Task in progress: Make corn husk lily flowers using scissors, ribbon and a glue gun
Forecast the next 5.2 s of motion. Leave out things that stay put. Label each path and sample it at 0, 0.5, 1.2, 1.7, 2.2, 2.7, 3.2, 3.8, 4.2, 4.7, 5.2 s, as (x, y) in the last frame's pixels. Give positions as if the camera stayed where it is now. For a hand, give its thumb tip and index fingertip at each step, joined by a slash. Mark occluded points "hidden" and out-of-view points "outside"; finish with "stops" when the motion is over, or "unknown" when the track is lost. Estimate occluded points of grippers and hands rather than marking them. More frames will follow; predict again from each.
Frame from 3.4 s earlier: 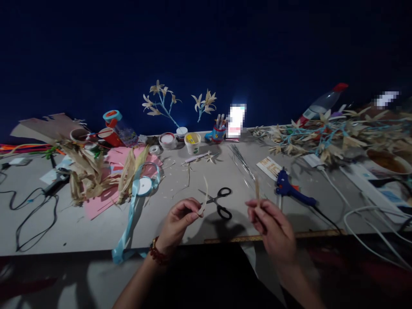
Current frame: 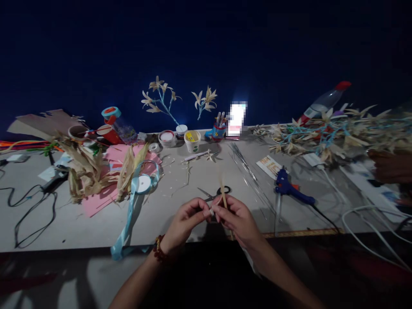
short pale corn husk strip: (212, 209) (213, 208) (218, 209) (208, 205) (207, 204) (209, 205) (210, 207) (211, 210) (217, 211) (212, 200) (212, 195)
long narrow tan corn husk strip: (225, 203) (228, 204) (226, 199) (219, 198) (217, 198) (219, 200) (217, 200) (217, 206) (224, 208) (255, 180) (252, 190)
left hand: (209, 211)/(208, 214) (212, 210)/(209, 212) (215, 213)/(211, 216) (209, 208)/(208, 211) (207, 208)/(207, 211) (209, 211)/(209, 212) (209, 213)/(209, 215) (211, 217)/(211, 219) (209, 217)/(210, 220) (208, 204)/(206, 206) (212, 201)/(210, 203)
right hand: (214, 204)/(213, 206) (213, 205)/(216, 210) (222, 208)/(220, 214) (212, 210)/(214, 220) (211, 209)/(217, 222) (210, 212)/(209, 218) (211, 211)/(212, 224) (216, 210)/(221, 229) (227, 211)/(235, 234) (259, 180)/(255, 189) (217, 197)/(217, 200)

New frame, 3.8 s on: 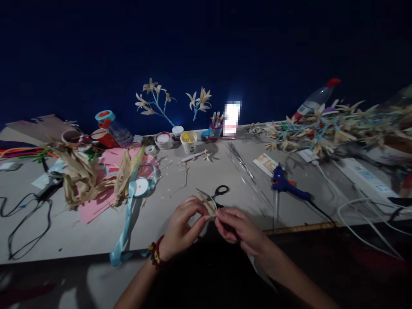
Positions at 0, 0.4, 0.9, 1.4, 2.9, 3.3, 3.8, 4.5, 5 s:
black-handled scissors: (214, 197) (214, 197) (214, 197) (214, 197) (223, 211) (211, 216) (214, 216) (225, 196) (219, 196)
short pale corn husk strip: (209, 210) (215, 211) (209, 201) (210, 195) (188, 189) (187, 190) (188, 192) (197, 193) (195, 202)
long narrow tan corn husk strip: (214, 206) (228, 207) (254, 178) (250, 191) stops
left hand: (209, 217)/(209, 220) (207, 218)/(208, 221) (206, 204)/(203, 207) (209, 201)/(208, 203) (186, 187)/(183, 190) (186, 187)/(183, 192) (189, 188)/(185, 194) (195, 190)/(192, 195) (184, 211)/(187, 216)
right hand: (214, 210)/(219, 229) (224, 211)/(233, 233) (255, 178)/(252, 187) (214, 197)/(215, 200) (223, 218)/(224, 213) (210, 227)/(213, 220) (209, 227)/(220, 224) (212, 210)/(220, 200) (207, 213)/(215, 201)

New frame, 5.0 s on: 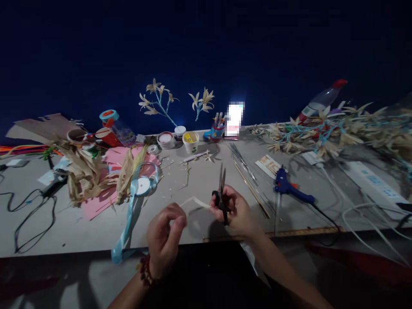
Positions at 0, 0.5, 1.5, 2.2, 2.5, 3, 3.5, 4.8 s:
black-handled scissors: (221, 197) (220, 199) (208, 214) (230, 196) (236, 197) (233, 200) (218, 222) (213, 220)
short pale corn husk strip: (197, 202) (195, 199) (196, 196) (211, 208) (202, 196) (200, 188) stops
left hand: (185, 211)/(189, 215) (197, 200)/(198, 205) (197, 195)/(199, 199) (211, 206)/(209, 211) (193, 196)/(194, 196) (207, 204)/(207, 207) (204, 202)/(204, 207) (204, 206)/(202, 212)
right hand: (208, 213)/(216, 202) (208, 215)/(215, 206) (201, 224)/(210, 220) (214, 212)/(220, 199) (215, 207)/(224, 196) (212, 209)/(223, 201) (214, 233)/(221, 232) (211, 232)/(216, 228)

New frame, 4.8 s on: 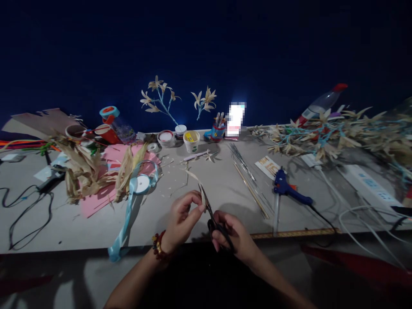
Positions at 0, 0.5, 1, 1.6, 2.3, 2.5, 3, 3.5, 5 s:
black-handled scissors: (212, 220) (213, 218) (212, 212) (213, 190) (224, 194) (225, 193) (214, 213) (216, 216) (220, 213)
short pale corn husk strip: (200, 188) (200, 188) (200, 187) (201, 205) (201, 202) (202, 201) (191, 192) (194, 194) (195, 196)
left hand: (204, 205)/(202, 211) (203, 204)/(201, 210) (202, 197)/(199, 201) (198, 208)/(198, 212) (201, 202)/(200, 203) (202, 203)/(200, 204) (195, 195)/(193, 198) stops
right hand: (210, 232)/(215, 227) (210, 229)/(215, 228) (206, 218)/(213, 221) (201, 206)/(208, 194) (205, 204)/(215, 194) (206, 204)/(217, 194) (213, 231)/(217, 219) (212, 233)/(220, 222) (213, 221)/(229, 220)

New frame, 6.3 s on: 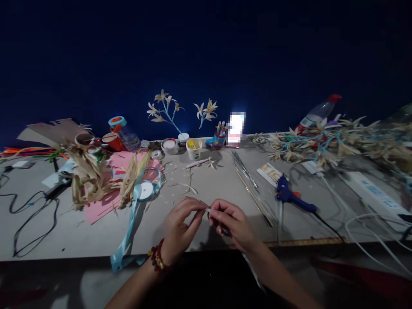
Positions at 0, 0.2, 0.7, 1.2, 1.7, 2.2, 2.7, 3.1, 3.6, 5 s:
left hand: (204, 213)/(208, 208) (203, 209)/(206, 210) (202, 208)/(203, 211) (207, 209)/(209, 212) (206, 207)/(208, 212) (202, 209)/(205, 216) (204, 209)/(206, 216) (204, 210)/(207, 217) (202, 211)/(204, 218) (202, 208)/(205, 213)
right hand: (210, 208)/(213, 217) (211, 214)/(210, 210) (210, 212)/(207, 215) (214, 210)/(212, 212) (217, 206)/(216, 207) (222, 202)/(220, 204) (217, 204)/(213, 206) (213, 208)/(210, 209) (215, 208)/(212, 206) (211, 206)/(210, 211)

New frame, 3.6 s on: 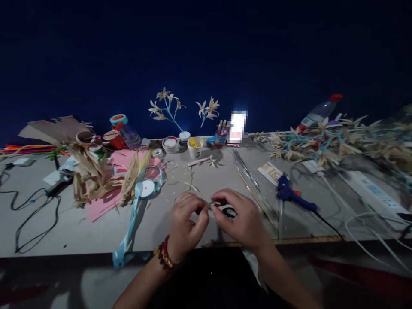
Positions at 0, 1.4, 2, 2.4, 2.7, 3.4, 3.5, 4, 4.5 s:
black-handled scissors: (225, 211) (225, 211) (225, 211) (225, 211) (225, 211) (225, 211) (225, 211) (225, 211) (216, 206)
short pale corn husk strip: (210, 204) (208, 204) (206, 204) (206, 204) (207, 204) (206, 184) (204, 178) (199, 177) (199, 177)
left hand: (205, 207)/(207, 214) (205, 205)/(207, 209) (200, 206)/(203, 213) (197, 206)/(201, 213) (200, 206)/(207, 207) (186, 204)/(191, 204) (187, 209)/(191, 209) (186, 213)/(191, 216) (186, 208)/(192, 205)
right hand: (217, 205)/(215, 203) (213, 203)/(212, 207) (220, 206)/(218, 198) (233, 198)/(231, 200) (214, 206)/(211, 209) (209, 187)/(209, 190) (206, 180)/(206, 182) (206, 178)/(203, 177) (223, 211)/(215, 207)

